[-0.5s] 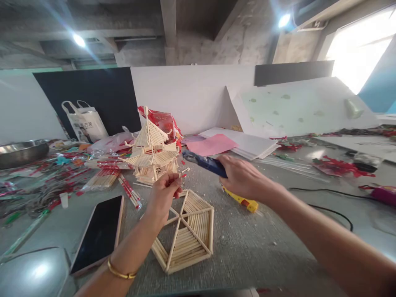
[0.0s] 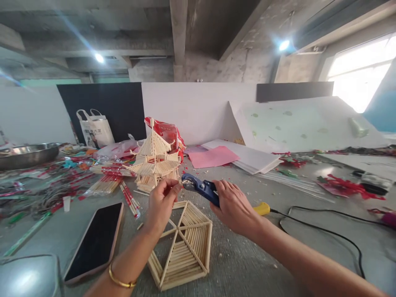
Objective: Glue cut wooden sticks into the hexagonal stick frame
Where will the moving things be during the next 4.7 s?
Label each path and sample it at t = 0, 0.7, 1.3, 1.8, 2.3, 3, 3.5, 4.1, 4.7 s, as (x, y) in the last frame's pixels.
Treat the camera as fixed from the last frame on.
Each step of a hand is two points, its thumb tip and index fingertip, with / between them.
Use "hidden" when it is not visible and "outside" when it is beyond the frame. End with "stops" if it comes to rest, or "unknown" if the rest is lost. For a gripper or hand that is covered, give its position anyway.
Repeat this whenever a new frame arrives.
blue-handled cutting pliers: (204, 189) (202, 194) (201, 195) (200, 193) (197, 192) (189, 187) (188, 188) (188, 188) (192, 191)
short wooden stick: (183, 185) (181, 186) (181, 186) (182, 185) (180, 182) (172, 178) stops
left hand: (180, 185)/(178, 186) (183, 187)/(179, 189) (184, 187)/(179, 190) (186, 186)/(183, 187) (181, 184)/(178, 185) (173, 180)/(172, 181) (169, 183)/(171, 185) (167, 180)/(171, 189) (170, 181)/(170, 192)
right hand: (213, 200)/(211, 189) (212, 206)/(214, 204) (211, 208)/(213, 206) (207, 202)/(212, 205) (200, 202)/(207, 208) (196, 199)/(199, 203) (194, 200)/(198, 203) (195, 201)/(198, 201) (198, 204)/(201, 207)

